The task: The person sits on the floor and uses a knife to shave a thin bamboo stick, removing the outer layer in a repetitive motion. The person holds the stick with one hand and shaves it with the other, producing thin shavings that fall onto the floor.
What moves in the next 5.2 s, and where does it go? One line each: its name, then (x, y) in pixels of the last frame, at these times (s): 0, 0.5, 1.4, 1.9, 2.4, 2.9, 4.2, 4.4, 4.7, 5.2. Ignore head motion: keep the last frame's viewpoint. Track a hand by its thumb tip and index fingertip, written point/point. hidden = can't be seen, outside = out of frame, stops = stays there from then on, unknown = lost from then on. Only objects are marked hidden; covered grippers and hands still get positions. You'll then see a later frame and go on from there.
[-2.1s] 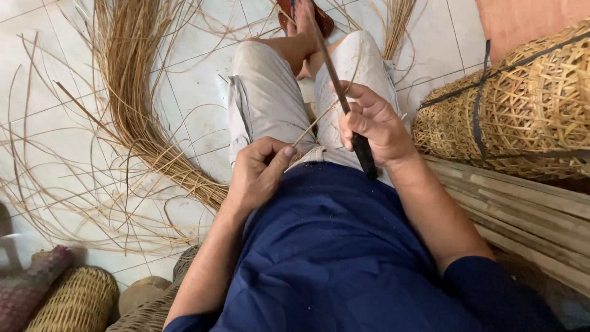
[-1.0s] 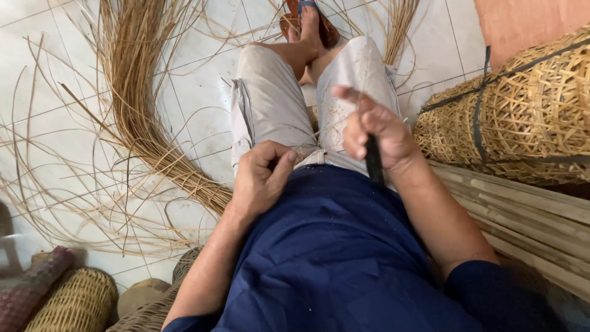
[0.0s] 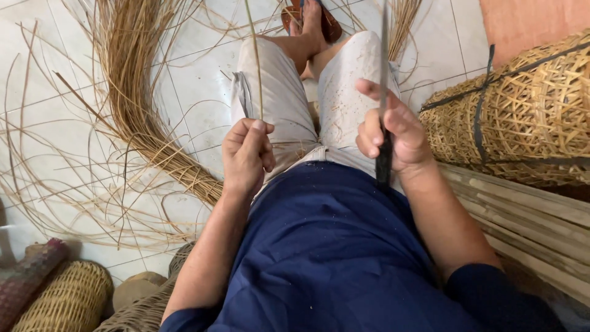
black-handled knife: (383, 97) (385, 103) (405, 92) (335, 144) (316, 139) (304, 154) (309, 141) stops
thin bamboo stick: (257, 65) (354, 102) (355, 105) (363, 97) (318, 144) (344, 103) (345, 93) (340, 84) (355, 84) (346, 84)
left hand: (259, 122)/(270, 128) (298, 147)/(298, 150) (293, 160)/(296, 171) (306, 152)/(304, 153) (301, 156)/(300, 156) (294, 149)/(304, 154) (309, 135)/(310, 154) (312, 139)/(309, 157) (315, 142)/(310, 154) (311, 152)/(322, 142)
right hand: (385, 118)/(359, 83) (380, 99)/(363, 74) (403, 81)/(397, 46) (344, 135)/(327, 105) (331, 151)/(310, 130) (315, 166)/(292, 138) (319, 155)/(304, 119) (316, 162)/(298, 120) (317, 157)/(305, 116) (313, 159)/(299, 116)

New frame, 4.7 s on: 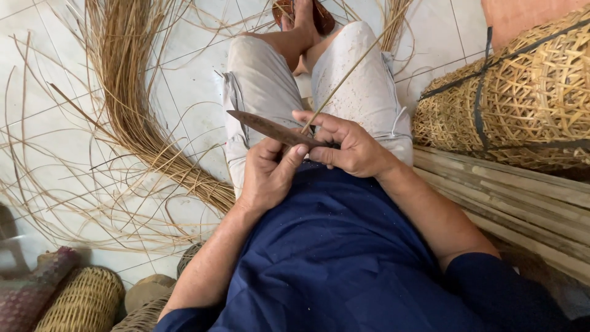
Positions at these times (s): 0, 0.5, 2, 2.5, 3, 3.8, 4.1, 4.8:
black-handled knife: (300, 139) (300, 143) (330, 140) (328, 137) (351, 99) (355, 75) (336, 110) (325, 140)
thin bamboo stick: (345, 78) (335, 79) (345, 89) (339, 92) (339, 87) (342, 80) (346, 79) (342, 83)
left hand: (306, 141)/(302, 153) (303, 151)/(314, 140) (293, 148)/(296, 146) (300, 150)/(299, 148) (296, 150)/(301, 150) (290, 150)/(295, 160) (290, 149)/(295, 160) (296, 152)/(300, 161)
right hand: (311, 155)/(296, 114) (307, 157)/(290, 115) (331, 146)/(312, 111) (330, 139)/(315, 115) (351, 106)/(337, 67) (362, 99)/(352, 55) (345, 124)/(332, 93) (330, 146)/(305, 112)

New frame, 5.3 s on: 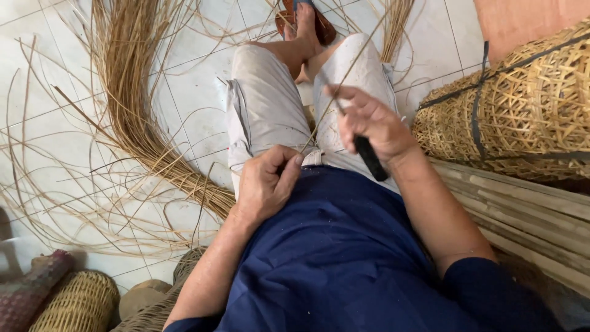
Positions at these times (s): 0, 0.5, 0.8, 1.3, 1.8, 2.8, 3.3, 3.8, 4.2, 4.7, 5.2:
black-handled knife: (341, 113) (309, 147) (339, 116) (301, 158) (325, 124) (297, 152) (275, 103) (269, 120) (311, 87) (298, 143) (298, 137)
thin bamboo stick: (341, 85) (339, 87) (317, 97) (307, 148) (330, 87) (319, 83) (314, 36) (294, 60) (305, 76) (320, 52) (295, 86)
left hand: (298, 156)/(300, 161) (296, 151)/(298, 160) (295, 150)/(303, 156) (303, 154)/(311, 161) (297, 152)/(308, 152) (310, 155)/(308, 165) (283, 109)/(283, 119) (266, 128)/(269, 135) (261, 151)/(267, 153) (262, 153)/(272, 160) (263, 152)/(272, 157)
right hand: (344, 124)/(329, 87) (321, 161)/(300, 139) (343, 122)/(323, 86) (314, 171)/(291, 139) (332, 128)/(319, 96) (307, 169)/(289, 131) (286, 125)/(267, 69) (284, 137)/(267, 79) (315, 110)/(289, 65) (308, 155)/(281, 119) (296, 148)/(293, 159)

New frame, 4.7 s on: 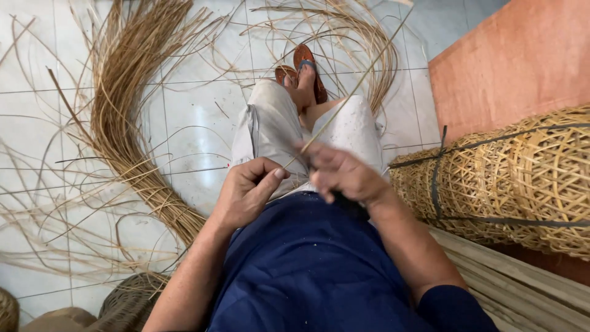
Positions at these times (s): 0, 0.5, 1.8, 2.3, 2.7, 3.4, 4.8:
black-handled knife: (312, 168) (320, 160) (344, 148) (330, 158) (343, 150) (329, 159) (296, 172)
thin bamboo stick: (348, 99) (325, 119) (324, 133) (330, 130) (332, 125) (336, 132) (340, 128)
left hand: (281, 169)/(286, 177) (282, 168)/(287, 175) (285, 175)/(287, 175) (287, 171)/(292, 177) (284, 175)/(290, 182) (289, 172)/(294, 176) (309, 170)/(310, 175)
right hand: (319, 180)/(301, 145) (315, 169)/(311, 178) (343, 155)/(330, 116) (332, 164)/(314, 127) (339, 156)/(323, 119) (326, 168)/(308, 132) (301, 193)/(293, 152)

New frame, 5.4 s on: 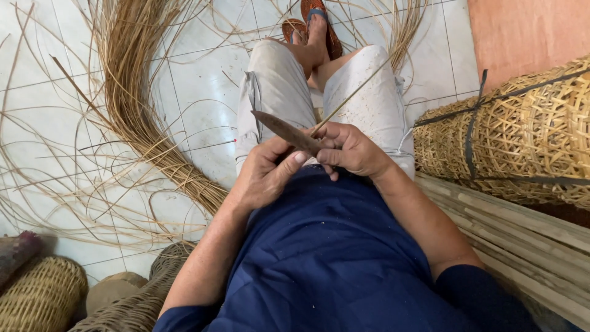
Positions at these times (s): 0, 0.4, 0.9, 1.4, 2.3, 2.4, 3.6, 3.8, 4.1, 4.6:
black-handled knife: (309, 146) (303, 149) (305, 139) (306, 146) (302, 140) (303, 138) (306, 136) (329, 111) (356, 105) (315, 141)
thin bamboo stick: (352, 95) (376, 99) (341, 91) (354, 94) (344, 90) (349, 85) (349, 77) (351, 81) (343, 92) (354, 87)
left hand: (311, 147)/(318, 150) (312, 149)/(317, 152) (300, 144)/(299, 149) (309, 147)/(307, 149) (295, 141)/(294, 148) (297, 142)/(294, 149) (308, 142)/(309, 138) (305, 143)/(312, 138) (298, 144)/(302, 137) (304, 149)/(309, 154)
right hand: (315, 157)/(302, 137) (312, 160)/(295, 132) (311, 152)/(300, 122) (311, 156)/(297, 120) (310, 151)/(300, 114) (310, 151)/(299, 114) (316, 148)/(303, 108) (337, 127)/(318, 93) (359, 108)/(342, 82) (328, 150)/(312, 139)

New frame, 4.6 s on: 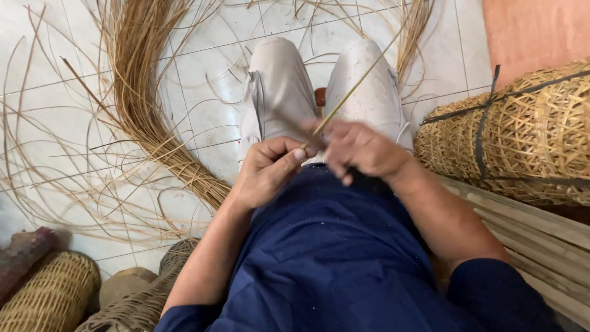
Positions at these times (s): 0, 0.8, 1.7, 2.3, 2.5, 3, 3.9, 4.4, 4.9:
black-handled knife: (315, 142) (315, 141) (319, 143) (316, 140) (355, 120) (310, 158) (366, 138) (325, 145) (318, 148)
thin bamboo stick: (355, 87) (357, 101) (380, 91) (381, 89) (373, 76) (391, 89) (386, 101) (404, 108) (399, 81)
left hand: (304, 150)/(309, 155) (312, 146)/(319, 150) (310, 149)/(317, 147) (301, 151)/(307, 160) (293, 146)/(301, 156) (303, 157)/(310, 171) (306, 161)/(305, 178) (314, 149)/(320, 150) (312, 145)/(311, 164)
right hand: (328, 152)/(312, 140) (326, 158)/(304, 126) (327, 158)/(308, 127) (334, 159)/(312, 129) (337, 145)/(317, 112) (320, 173)/(298, 146) (361, 135)/(362, 154) (339, 158)/(319, 133) (331, 162)/(306, 134)

